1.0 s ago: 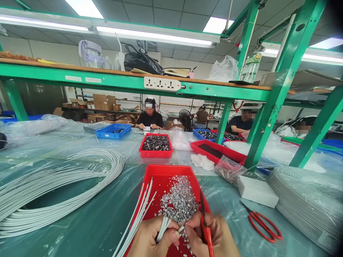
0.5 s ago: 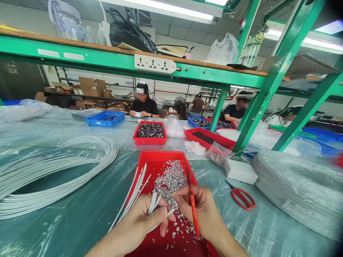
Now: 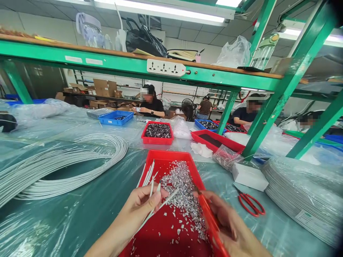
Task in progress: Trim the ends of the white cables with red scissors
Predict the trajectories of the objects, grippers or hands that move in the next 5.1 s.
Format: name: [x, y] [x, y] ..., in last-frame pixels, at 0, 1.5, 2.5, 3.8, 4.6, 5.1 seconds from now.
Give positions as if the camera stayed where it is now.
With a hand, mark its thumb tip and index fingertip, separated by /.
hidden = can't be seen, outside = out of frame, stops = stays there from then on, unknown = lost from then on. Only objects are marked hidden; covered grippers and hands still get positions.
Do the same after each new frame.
red-handled scissors: [209, 218] [191, 230] [191, 228] [203, 209] [196, 217] [204, 211]
bunch of white cables: [154, 198] [157, 206] [158, 204] [157, 217] [158, 212] [163, 210]
left hand: [164, 190]/[168, 197] [175, 207]/[171, 210] [173, 205]/[171, 208] [174, 216]/[171, 231] [168, 206]/[170, 211] [174, 208]/[177, 213]
right hand: [211, 227]/[199, 192] outside/[190, 208] outside/[186, 212] [171, 225]/[178, 217] [171, 220]/[183, 221] [183, 212]/[180, 199]

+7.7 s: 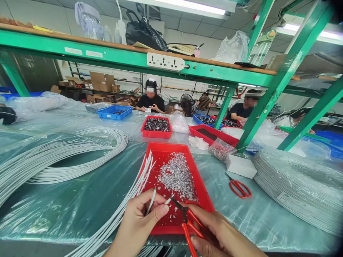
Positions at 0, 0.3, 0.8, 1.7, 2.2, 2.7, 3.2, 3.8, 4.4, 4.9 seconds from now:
red-handled scissors: [188, 221] [190, 217] [189, 212] [189, 181] [190, 217] [185, 220] stops
bunch of white cables: [155, 203] [159, 204] [167, 210] [166, 207] [167, 201] [168, 202] [168, 202] [170, 200] stops
left hand: [169, 202]/[165, 209] [167, 200]/[162, 223] [182, 214]/[174, 233] [169, 198]/[176, 202] [175, 199]/[166, 209] [175, 199]/[169, 209] [172, 200]/[169, 209] [172, 199]/[173, 205] [173, 198]/[175, 205] [173, 196]/[173, 206]
right hand: [198, 239]/[184, 207] [198, 228]/[186, 204] [169, 225]/[181, 221] [186, 184]/[184, 177] [194, 244]/[186, 201] [192, 246]/[181, 216] [192, 241]/[182, 208] [195, 230]/[185, 202] [192, 233]/[186, 216] [194, 248]/[185, 203]

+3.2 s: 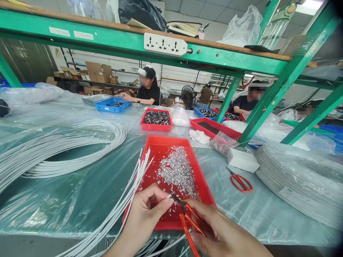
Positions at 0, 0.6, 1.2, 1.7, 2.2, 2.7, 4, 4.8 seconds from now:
red-handled scissors: [185, 216] [188, 215] [188, 214] [186, 213] [202, 197] [184, 216] [184, 222] [195, 199]
left hand: [172, 196]/[168, 205] [172, 196]/[172, 202] [172, 195]/[174, 201] [172, 193]/[172, 202] [172, 198]/[175, 205] [173, 197]/[172, 204] [171, 199]/[169, 209] [168, 194]/[166, 203]
right hand: [192, 238]/[181, 203] [195, 226]/[185, 197] [192, 230]/[186, 212] [194, 245]/[185, 198] [197, 198]/[198, 198] [185, 224]/[184, 213] [187, 235]/[184, 213] [188, 204]/[185, 191]

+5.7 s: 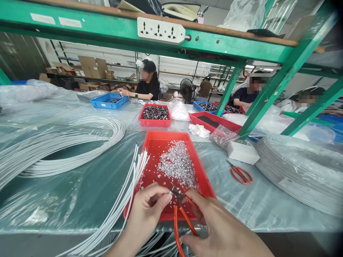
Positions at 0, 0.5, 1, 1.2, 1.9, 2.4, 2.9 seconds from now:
red-handled scissors: [181, 211] [182, 210] [181, 213] [181, 211] [180, 210] [187, 197] [187, 196]
left hand: [169, 193]/[173, 200] [170, 191]/[169, 197] [171, 190]/[168, 204] [173, 191]/[171, 204] [170, 190]/[169, 203] [172, 194]/[170, 203] [172, 194]/[168, 206]
right hand: [188, 236]/[182, 195] [187, 235]/[180, 202] [188, 236]/[179, 201] [187, 234]/[180, 198] [188, 235]/[179, 198] [170, 196]/[180, 202] [170, 202]/[188, 206]

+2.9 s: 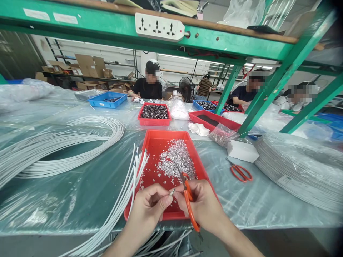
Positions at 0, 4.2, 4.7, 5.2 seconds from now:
bunch of white cables: [170, 193] [109, 182] outside outside
right hand: [171, 202]/[189, 205] [117, 176]/[109, 173] unknown

